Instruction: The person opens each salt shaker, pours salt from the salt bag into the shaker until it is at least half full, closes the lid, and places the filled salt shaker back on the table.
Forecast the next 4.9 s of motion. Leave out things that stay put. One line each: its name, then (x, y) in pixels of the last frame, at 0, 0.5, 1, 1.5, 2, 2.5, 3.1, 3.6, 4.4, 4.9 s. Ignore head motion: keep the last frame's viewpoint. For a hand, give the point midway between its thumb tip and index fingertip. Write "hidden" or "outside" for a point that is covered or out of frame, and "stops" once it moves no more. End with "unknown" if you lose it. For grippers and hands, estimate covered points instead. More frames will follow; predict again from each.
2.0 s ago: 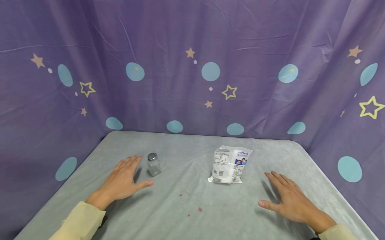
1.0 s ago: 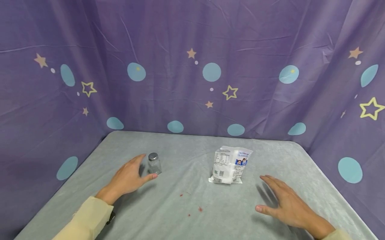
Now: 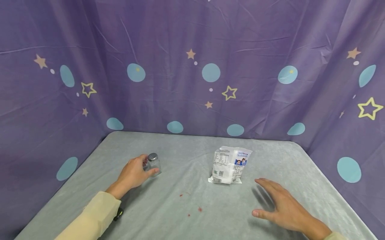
clear glass salt shaker: (154, 165) (154, 165) (154, 165) (155, 167) (157, 169) (160, 172) (163, 175) (164, 178) (168, 182) (171, 184)
round metal shaker lid: (153, 157) (153, 157) (153, 157) (154, 159) (156, 161) (158, 164) (161, 167) (164, 169) (168, 173) (171, 175)
left hand: (149, 163) (149, 167) (150, 169) (151, 170) (154, 170) (156, 173) (160, 176) (162, 178) (166, 182) (169, 185)
right hand: (250, 195) (248, 197) (247, 198) (247, 198) (247, 199) (246, 200) (245, 201) (244, 202) (243, 204) (242, 205)

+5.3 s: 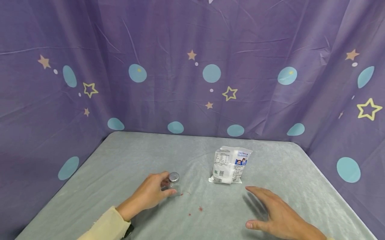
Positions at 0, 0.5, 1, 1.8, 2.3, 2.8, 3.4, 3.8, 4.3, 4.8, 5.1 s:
clear glass salt shaker: (174, 186) (177, 188) (180, 191) (185, 195) (188, 196) (190, 199) (194, 202) (197, 203) (201, 205) (203, 208) (205, 210)
round metal shaker lid: (174, 177) (177, 179) (181, 182) (186, 186) (189, 188) (191, 190) (196, 193) (198, 195) (201, 197) (205, 200) (206, 201)
left hand: (172, 187) (175, 188) (178, 193) (182, 197) (186, 197) (189, 200) (193, 202) (195, 204) (198, 207) (200, 210) (202, 212)
right hand: (242, 206) (241, 205) (240, 206) (238, 207) (237, 207) (235, 208) (233, 208) (231, 209) (229, 210) (226, 211) (225, 211)

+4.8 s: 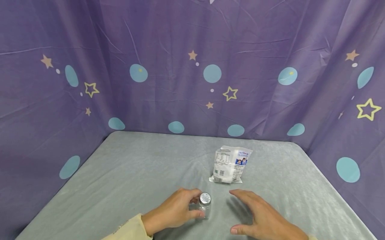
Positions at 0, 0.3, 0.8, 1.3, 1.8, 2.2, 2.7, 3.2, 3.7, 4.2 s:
clear glass salt shaker: (204, 207) (205, 209) (208, 210) (210, 211) (211, 212) (212, 211) stops
round metal shaker lid: (205, 199) (207, 200) (209, 202) (211, 204) (213, 204) (216, 204) (219, 205) (221, 205) stops
left hand: (201, 209) (202, 211) (205, 213) (206, 214) (208, 215) (208, 214) (210, 214) stops
right hand: (227, 210) (226, 210) (222, 210) (220, 209) (218, 208) (215, 207) stops

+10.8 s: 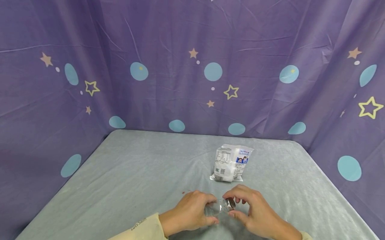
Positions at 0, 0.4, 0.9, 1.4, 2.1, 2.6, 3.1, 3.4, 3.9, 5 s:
clear glass salt shaker: (217, 208) (217, 208) (216, 208) (214, 208) (212, 209) (210, 210) stops
round metal shaker lid: (230, 203) (232, 201) (237, 201) (243, 202) (249, 206) (251, 214) (251, 217) stops
left hand: (214, 214) (213, 215) (211, 215) (206, 217) (205, 216) (202, 218) (203, 217) (202, 217) (202, 217) (208, 207)
right hand: (221, 206) (223, 204) (229, 202) (234, 204) (241, 210) (243, 218) (245, 222) (245, 222) (244, 223) (240, 210)

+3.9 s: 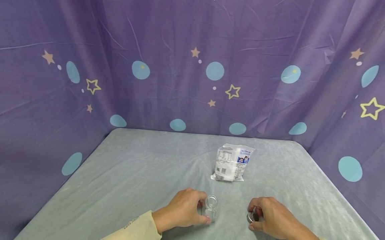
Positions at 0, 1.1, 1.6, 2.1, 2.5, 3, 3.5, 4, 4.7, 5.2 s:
left hand: (203, 217) (209, 206) (210, 198) (211, 189) (211, 183) (210, 177) (211, 172) (212, 169) (213, 163) (213, 160)
right hand: (245, 222) (241, 209) (240, 203) (240, 198) (241, 194) (240, 191) (241, 188) (242, 187) (242, 184) (242, 181)

